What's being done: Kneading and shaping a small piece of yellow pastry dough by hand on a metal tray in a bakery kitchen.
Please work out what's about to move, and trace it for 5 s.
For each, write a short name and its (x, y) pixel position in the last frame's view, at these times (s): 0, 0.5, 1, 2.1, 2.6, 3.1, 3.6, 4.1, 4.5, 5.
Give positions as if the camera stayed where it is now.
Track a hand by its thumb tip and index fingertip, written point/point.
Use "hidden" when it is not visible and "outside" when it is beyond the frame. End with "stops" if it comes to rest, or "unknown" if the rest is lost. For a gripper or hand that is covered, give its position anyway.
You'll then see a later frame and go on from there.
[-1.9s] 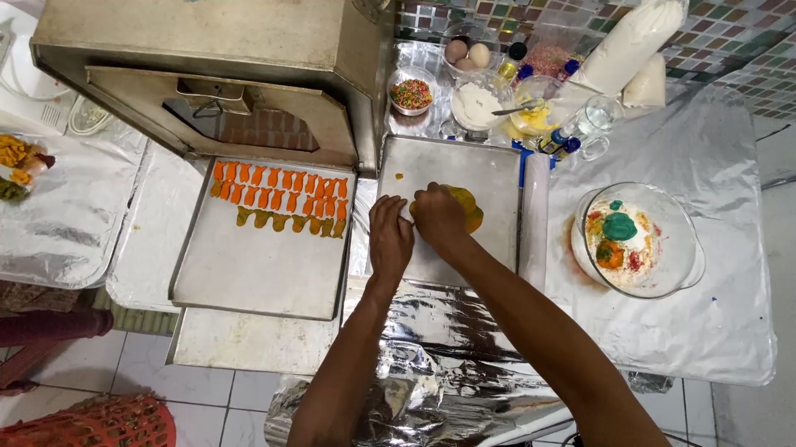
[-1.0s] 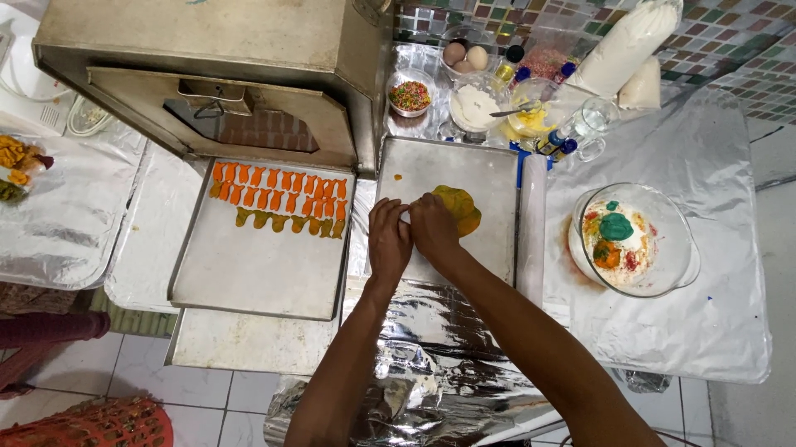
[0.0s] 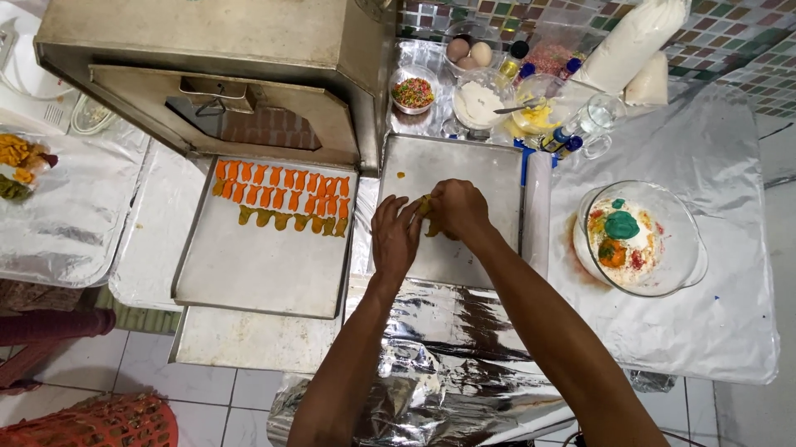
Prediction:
yellow pastry dough lump: (430, 209) (427, 210) (431, 206) (463, 199) (453, 197) (462, 203) (439, 206) (436, 201) (443, 199) (431, 198)
left hand: (419, 214)/(418, 203) (418, 217)/(419, 208) (417, 219)/(420, 208) (405, 208)/(403, 196) (403, 208)/(403, 196) (404, 209)/(405, 196) (416, 216)/(412, 199) (409, 210)/(408, 198) (402, 210)/(407, 199) (402, 212)/(407, 199)
right hand: (434, 216)/(431, 205) (441, 215)/(438, 215) (433, 208)/(433, 203) (419, 209)/(425, 206) (420, 209)/(425, 202) (424, 207)/(425, 209) (457, 198)/(460, 199) (424, 219)/(430, 211) (419, 208)/(425, 207) (429, 208)/(433, 204)

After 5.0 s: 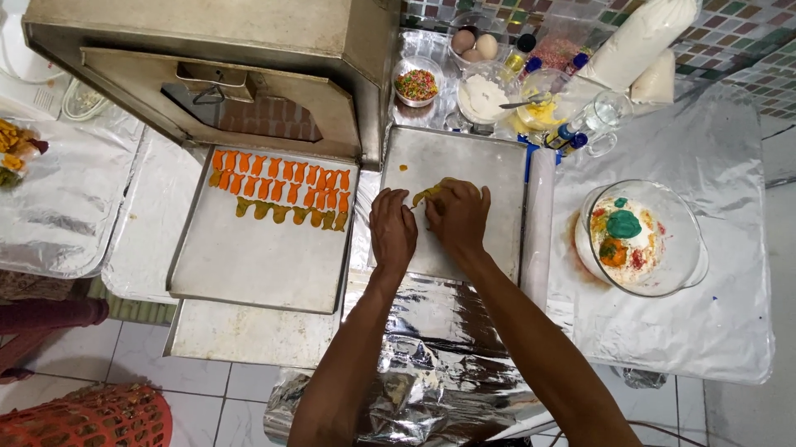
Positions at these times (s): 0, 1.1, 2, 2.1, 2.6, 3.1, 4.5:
yellow pastry dough lump: (432, 194) (446, 191) (448, 189) (449, 190) stops
left hand: (403, 207)/(408, 194) (435, 201)/(427, 201) (431, 197)/(428, 196) (430, 200)/(428, 198) (429, 205)/(428, 199) (432, 206)/(435, 192) (432, 207)/(432, 205)
right hand: (430, 204)/(434, 200) (440, 212)/(436, 196) (441, 213)/(434, 192) (440, 214)/(434, 193) (442, 216)/(435, 192) (444, 215)/(439, 191) (453, 214)/(442, 204)

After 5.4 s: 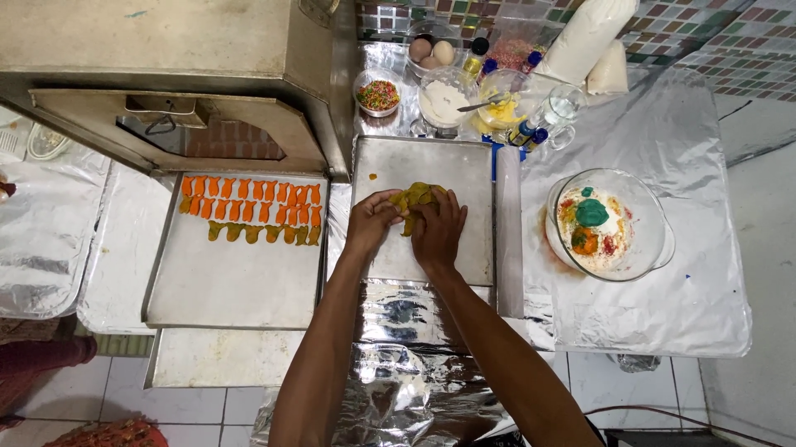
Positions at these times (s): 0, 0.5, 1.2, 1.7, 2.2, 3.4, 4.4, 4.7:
small metal cookie cutter: (393, 206) (336, 207) (192, 225) hidden hidden (195, 222) (400, 213) (402, 209)
small cut-out yellow dough cookie: (398, 202) (344, 204) (198, 224) (200, 224) (197, 224) hidden (199, 229) (199, 229)
left hand: (400, 210)/(401, 191) (342, 209)/(340, 196) (188, 225)/(187, 219) (198, 228)/(194, 218) (195, 230)/(186, 217) (202, 227)/(198, 218) (402, 217)/(404, 206) (406, 210)/(402, 197)

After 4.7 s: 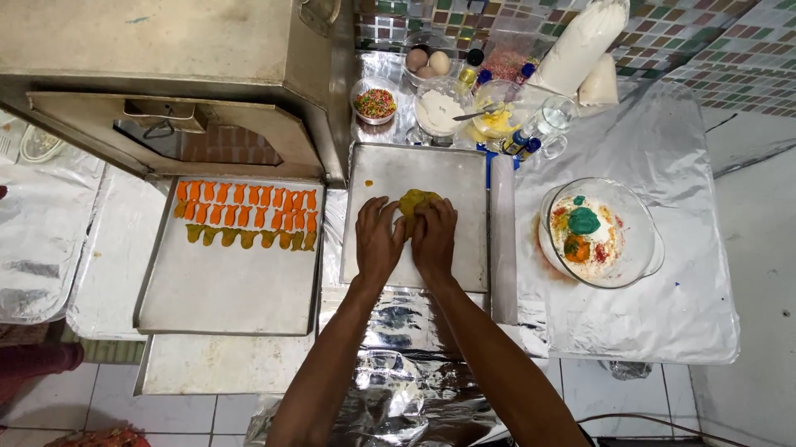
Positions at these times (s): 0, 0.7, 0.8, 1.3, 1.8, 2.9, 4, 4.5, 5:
right hand: (421, 218)/(418, 213) (409, 226)/(413, 211) (407, 226)/(412, 209) (410, 221)/(411, 213) (411, 221)/(411, 214) (401, 224)/(404, 215) (401, 224)/(406, 234) (400, 227)/(405, 230) (406, 225)/(408, 227)

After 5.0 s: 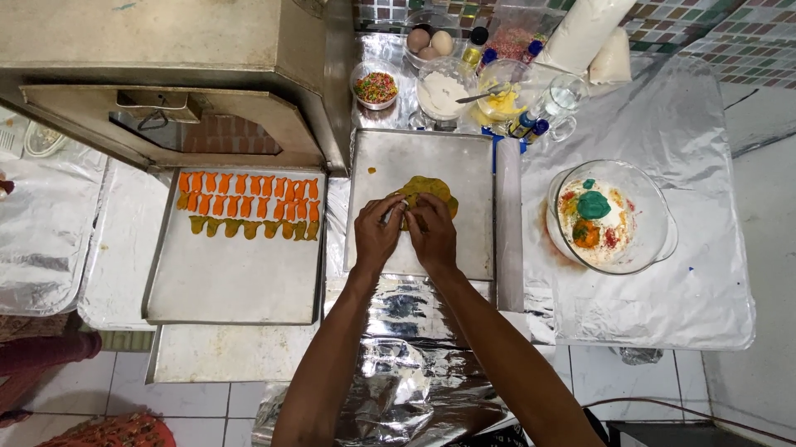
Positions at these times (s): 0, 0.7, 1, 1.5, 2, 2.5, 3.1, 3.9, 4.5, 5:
right hand: (409, 213)/(411, 215) (411, 211)/(417, 210) (432, 211)/(433, 195) (420, 223)/(424, 197) (414, 226)/(422, 198) (413, 226)/(422, 204) (420, 223)/(430, 195) (416, 226)/(422, 203) (411, 225)/(416, 205) (412, 221)/(428, 196)

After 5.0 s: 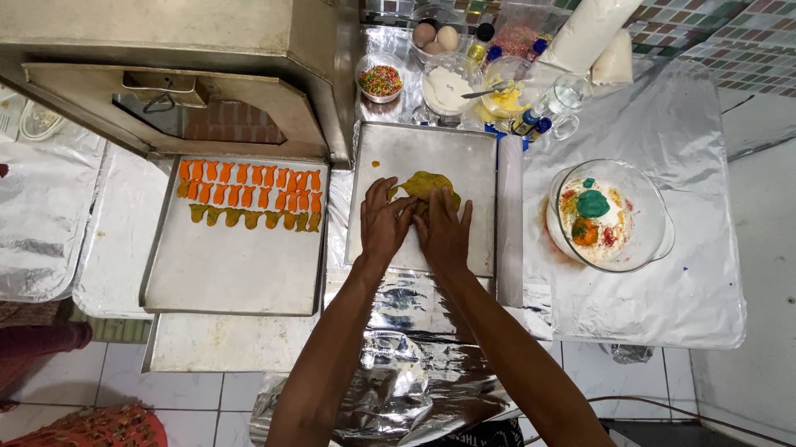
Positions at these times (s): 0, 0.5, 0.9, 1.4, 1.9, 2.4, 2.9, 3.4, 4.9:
left hand: (411, 206)/(417, 200) (412, 204)/(418, 199) (412, 206)/(418, 201) (411, 207)/(418, 201) (409, 197)/(411, 182) (396, 197)/(403, 186) (392, 200)/(402, 186) (396, 205)/(405, 198) (413, 206)/(409, 209)
right hand: (414, 215)/(430, 190) (413, 214)/(426, 197) (414, 216)/(426, 200) (413, 216)/(425, 200) (412, 215)/(426, 197) (413, 218)/(426, 200) (414, 217)/(424, 200) (437, 206)/(454, 183) (456, 205)/(448, 195)

